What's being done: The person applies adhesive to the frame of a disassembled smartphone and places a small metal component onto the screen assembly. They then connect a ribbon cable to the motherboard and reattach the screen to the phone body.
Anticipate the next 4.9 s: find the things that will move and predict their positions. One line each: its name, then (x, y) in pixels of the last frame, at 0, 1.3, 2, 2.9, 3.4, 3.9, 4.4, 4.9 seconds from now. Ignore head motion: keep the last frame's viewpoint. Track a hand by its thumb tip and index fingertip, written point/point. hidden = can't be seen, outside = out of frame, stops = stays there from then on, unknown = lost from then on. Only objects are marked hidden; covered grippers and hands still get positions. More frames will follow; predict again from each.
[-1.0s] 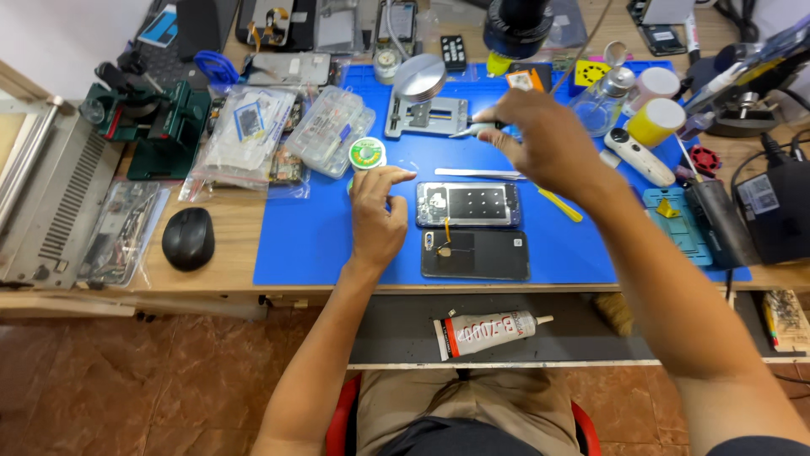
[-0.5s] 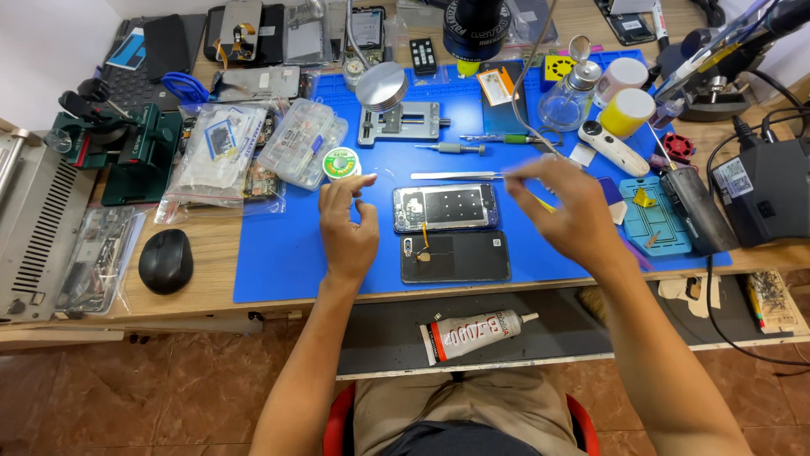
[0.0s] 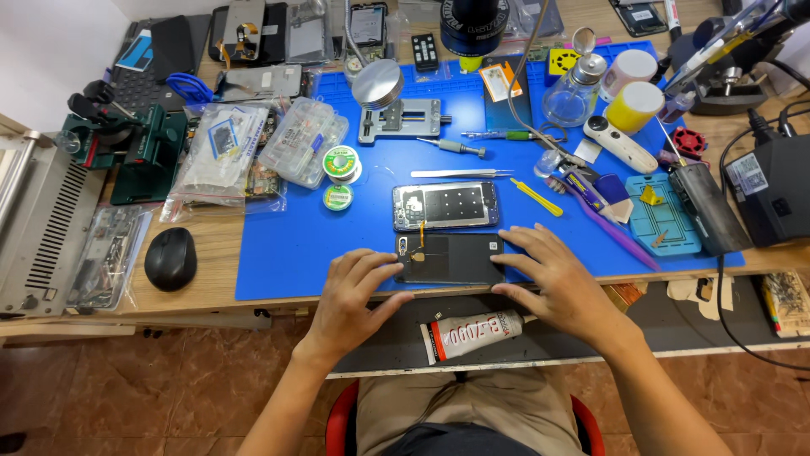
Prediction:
phone back cover, glossy blue with black inside: (449, 258) (449, 201) (442, 201) (444, 205) (443, 206) (451, 205) (464, 207) (462, 205)
left hand: (408, 290)/(403, 265) (363, 197)/(364, 179) (404, 234)/(395, 167) (406, 236)/(401, 171) (408, 235)/(409, 189) (424, 227)/(420, 197) (446, 228)/(443, 191) (440, 231)/(437, 190)
right hand: (495, 287)/(492, 257) (486, 231)/(478, 193) (477, 223)/(469, 193) (473, 228)/(469, 198) (474, 226)/(471, 198) (475, 222)/(474, 196) (464, 223)/(474, 199) (481, 228)/(485, 195)

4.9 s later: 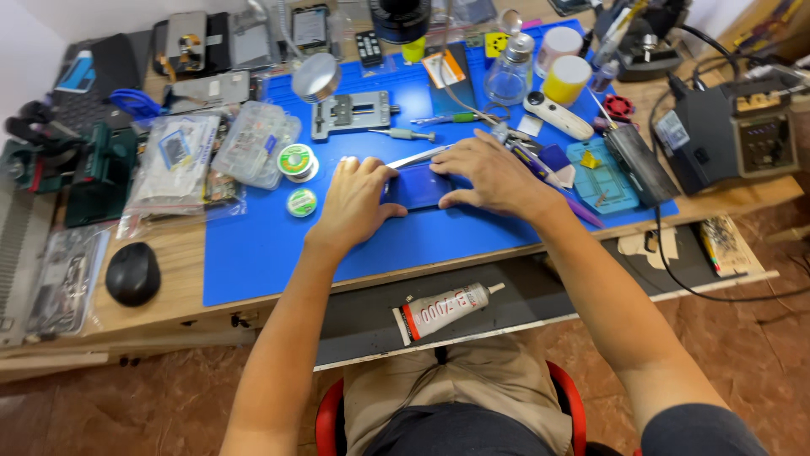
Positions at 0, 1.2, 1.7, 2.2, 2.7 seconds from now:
phone back cover, glossy blue with black inside: (419, 186) (402, 189) stops
left hand: (401, 214)/(394, 175) (380, 208)/(371, 196) (407, 205)/(399, 184) (361, 193)/(358, 169) (309, 198)/(333, 209)
right hand: (437, 205)/(438, 174) (432, 203)/(430, 179) (411, 225)/(412, 186) (415, 219)/(419, 173) (510, 171)/(486, 197)

